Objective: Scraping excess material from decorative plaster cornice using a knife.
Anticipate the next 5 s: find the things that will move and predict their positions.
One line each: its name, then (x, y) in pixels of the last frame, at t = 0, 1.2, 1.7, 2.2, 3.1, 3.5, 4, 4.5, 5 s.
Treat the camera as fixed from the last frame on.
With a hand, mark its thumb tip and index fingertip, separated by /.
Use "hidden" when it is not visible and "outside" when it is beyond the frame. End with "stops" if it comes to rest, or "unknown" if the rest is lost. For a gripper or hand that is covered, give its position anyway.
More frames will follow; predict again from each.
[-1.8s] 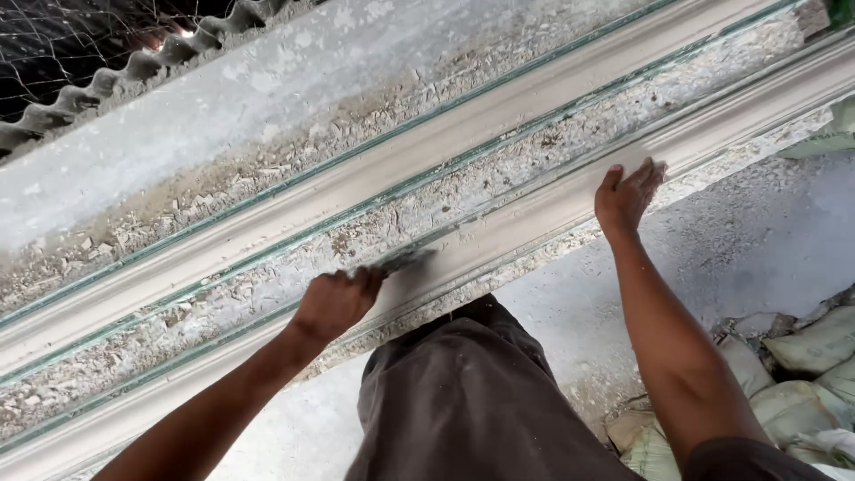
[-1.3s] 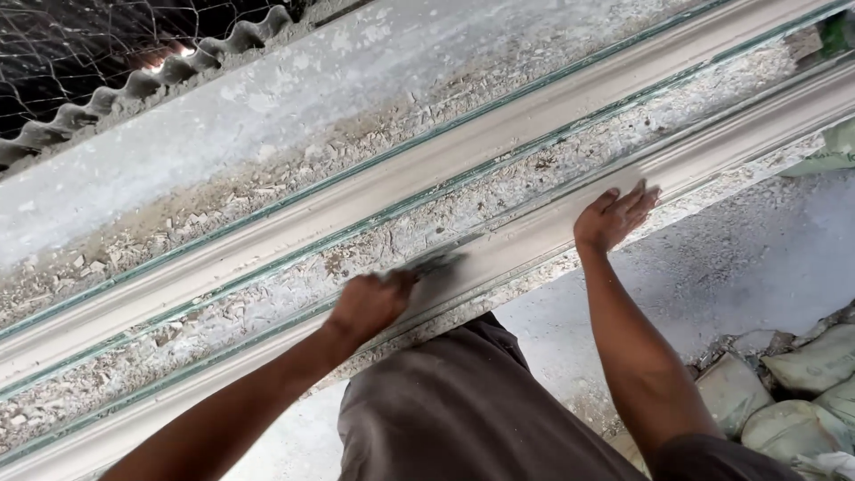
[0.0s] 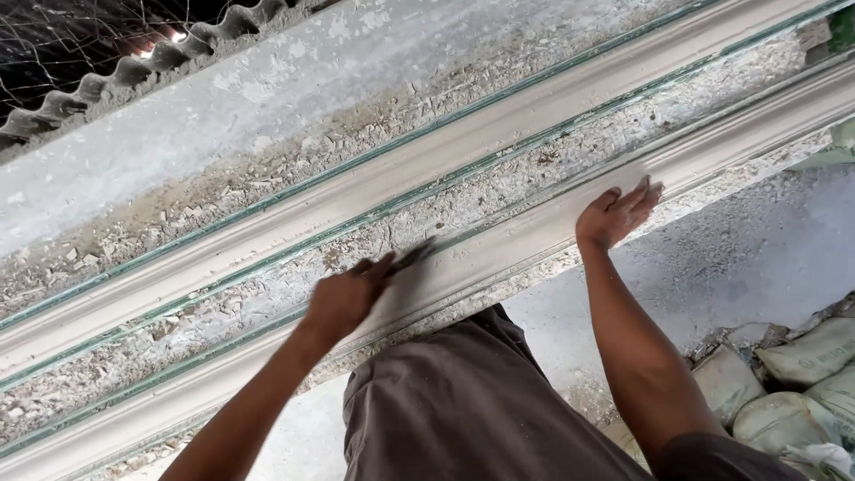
knife with dark blade and purple handle: (405, 259) (523, 216) (497, 240) (515, 228) (435, 252) (524, 228) (463, 244) (488, 247) (535, 228)
left hand: (387, 282)/(393, 252) (501, 234)/(526, 213) (462, 267)/(481, 246) (481, 257)/(498, 235) (423, 278)/(429, 257) (501, 249)/(512, 233) (452, 260)/(453, 246) (444, 281)/(474, 253) (498, 256)/(517, 232)
right hand: (620, 188)/(650, 175) (614, 201)/(647, 189) (614, 209)/(649, 197) (615, 210)/(647, 198) (611, 212)/(642, 199) (611, 215)/(640, 202) (615, 217)/(645, 205) (612, 218)/(642, 206) (605, 214)/(641, 201)

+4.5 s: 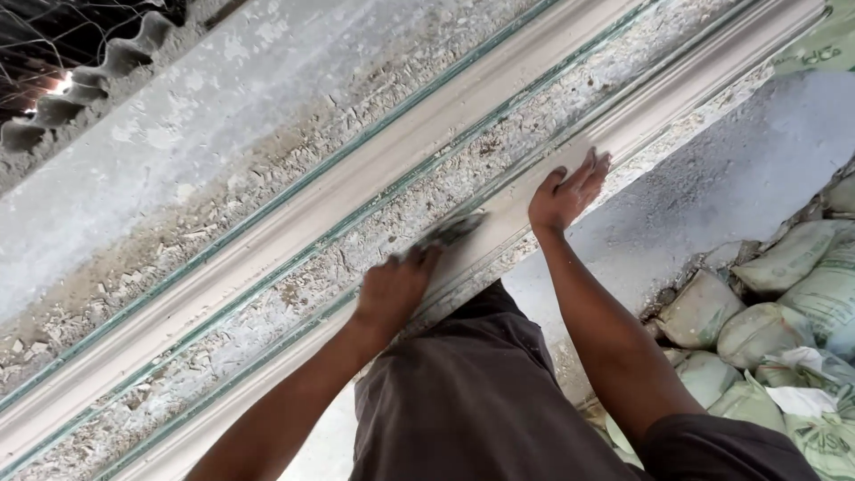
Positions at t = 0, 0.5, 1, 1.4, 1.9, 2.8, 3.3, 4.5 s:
knife with dark blade and purple handle: (446, 234) (490, 202) (534, 158) (538, 173) (473, 207) (556, 124) (573, 131) (575, 121)
left hand: (410, 279)/(434, 244) (460, 240)/(473, 211) (513, 189)/(522, 168) (526, 198)/(532, 177) (465, 234)/(451, 217) (552, 143)/(539, 131) (549, 157)/(553, 138) (564, 147)/(562, 126)
right hand: (566, 171)/(593, 151) (559, 168)/(591, 146) (653, 63)/(665, 23) (652, 51)/(654, 24) (656, 48)/(655, 18) (648, 53)/(650, 24) (631, 91)/(666, 19) (638, 90)/(672, 20)

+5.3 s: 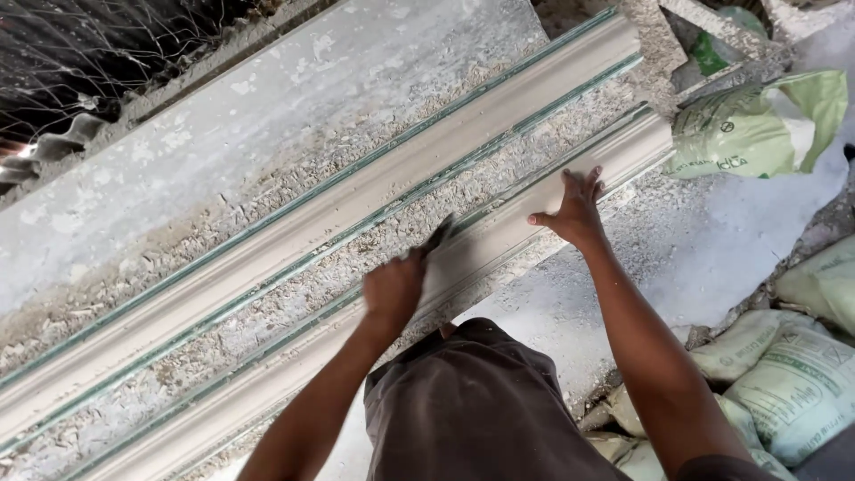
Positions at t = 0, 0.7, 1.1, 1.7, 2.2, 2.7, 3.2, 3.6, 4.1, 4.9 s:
knife with dark blade and purple handle: (433, 240) (432, 253) (468, 239) (495, 225) (479, 243) (505, 241) (465, 272) (498, 238) (500, 239) (506, 227)
left hand: (425, 262)/(416, 257) (411, 279)/(423, 256) (444, 266)/(455, 247) (487, 247)/(488, 227) (472, 265)/(472, 246) (493, 267)/(497, 240) (451, 300)/(454, 279) (474, 259)/(490, 241) (487, 255)/(489, 238) (496, 246)/(498, 231)
right hand: (526, 219)/(570, 167) (520, 239)/(563, 190) (533, 238)/(565, 189) (628, 155)/(649, 123) (640, 152)/(658, 132) (639, 155)/(655, 134) (644, 152)/(660, 137) (646, 155)/(662, 137) (651, 156)/(666, 142) (650, 159)/(669, 144)

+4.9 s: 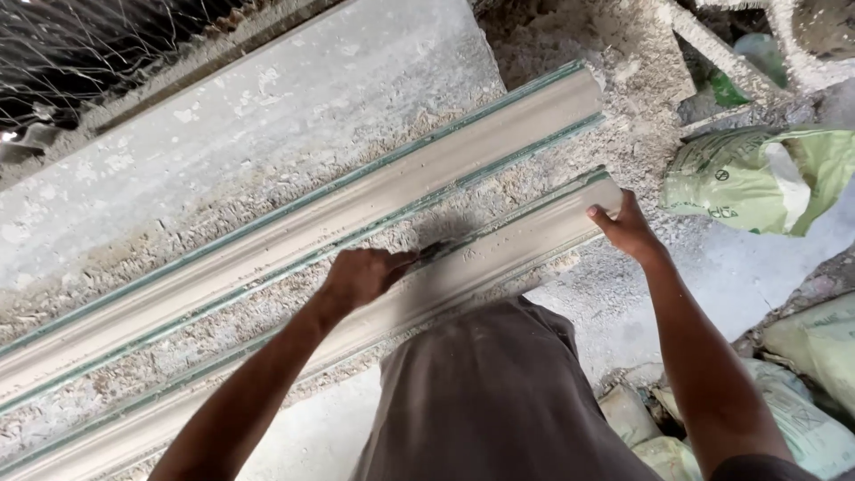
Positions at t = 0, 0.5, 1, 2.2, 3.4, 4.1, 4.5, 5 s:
knife with dark blade and purple handle: (422, 254) (443, 256) (443, 260) (470, 255) (478, 264) (474, 273) (503, 253) (510, 256)
left hand: (407, 270)/(415, 256) (423, 287)/(431, 268) (412, 277)/(431, 260) (456, 273)/(464, 254) (466, 283)/(468, 267) (440, 296)/(456, 277) (478, 275)/(479, 260) (485, 278)/(484, 261)
right hand: (590, 210)/(614, 198) (593, 215)/(616, 202) (594, 218)/(613, 201) (587, 220)/(613, 204) (579, 222)/(604, 193) (579, 230)/(605, 204) (578, 224)/(606, 199) (576, 232)/(607, 204)

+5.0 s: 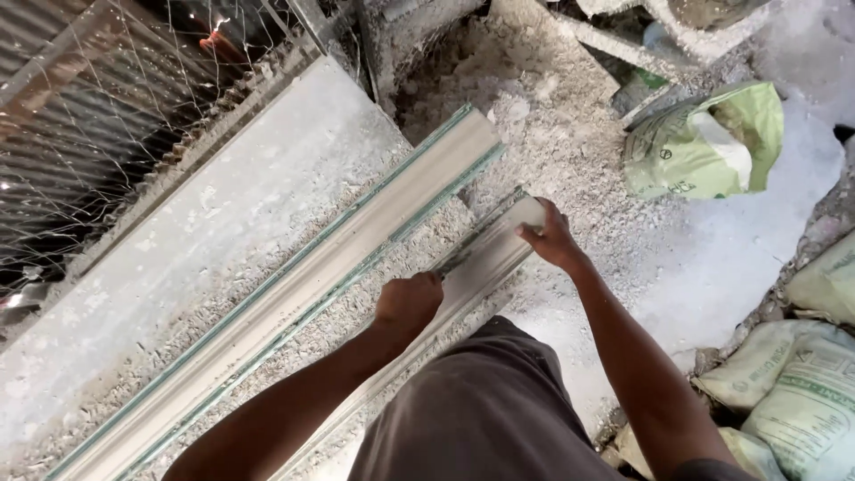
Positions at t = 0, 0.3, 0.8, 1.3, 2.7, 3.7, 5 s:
knife with dark blade and purple handle: (446, 267) (490, 226) (495, 240) (506, 213) (290, 389) outside outside
left hand: (426, 294)/(423, 278) (477, 255)/(475, 247) (480, 263)/(479, 255) (490, 239)/(485, 227) (287, 413)/(284, 407) outside outside
right hand: (516, 228)/(540, 195) (518, 232)/(532, 194) (521, 233)/(541, 200) (517, 238)/(534, 204) (518, 214)/(545, 190) (279, 468)/(287, 458) outside

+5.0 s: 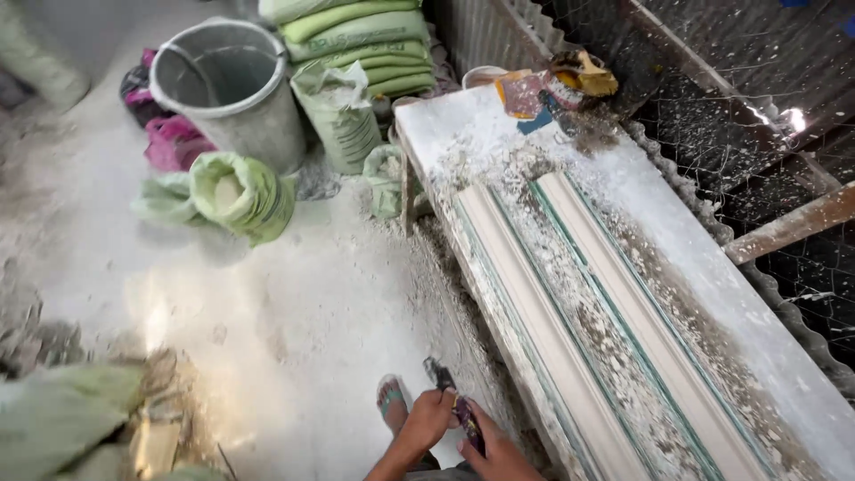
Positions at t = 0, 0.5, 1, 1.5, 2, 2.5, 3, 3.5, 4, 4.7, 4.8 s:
knife with dark blade and purple handle: (453, 398) (439, 322) (430, 241) (409, 204) (401, 203) (394, 189) (413, 201) (413, 178) (387, 168) (383, 188) (378, 177)
left hand: (452, 391)/(456, 410) (433, 305)/(425, 320) (401, 226)/(409, 203) (392, 197)/(399, 186) (384, 194)/(388, 188) (378, 182)/(384, 173) (397, 183)/(404, 163) (387, 183)/(395, 178) (372, 153)/(389, 161) (370, 163)/(385, 182) (366, 160)/(378, 175)
right hand: (459, 444)/(469, 401) (435, 336)/(443, 312) (430, 257)/(436, 241) (408, 215)/(414, 200) (402, 213)/(412, 196) (396, 203)/(402, 185) (406, 216)/(420, 202) (400, 279)/(421, 268) (434, 297)/(460, 332) (421, 286)/(442, 329) (421, 284)/(443, 327)

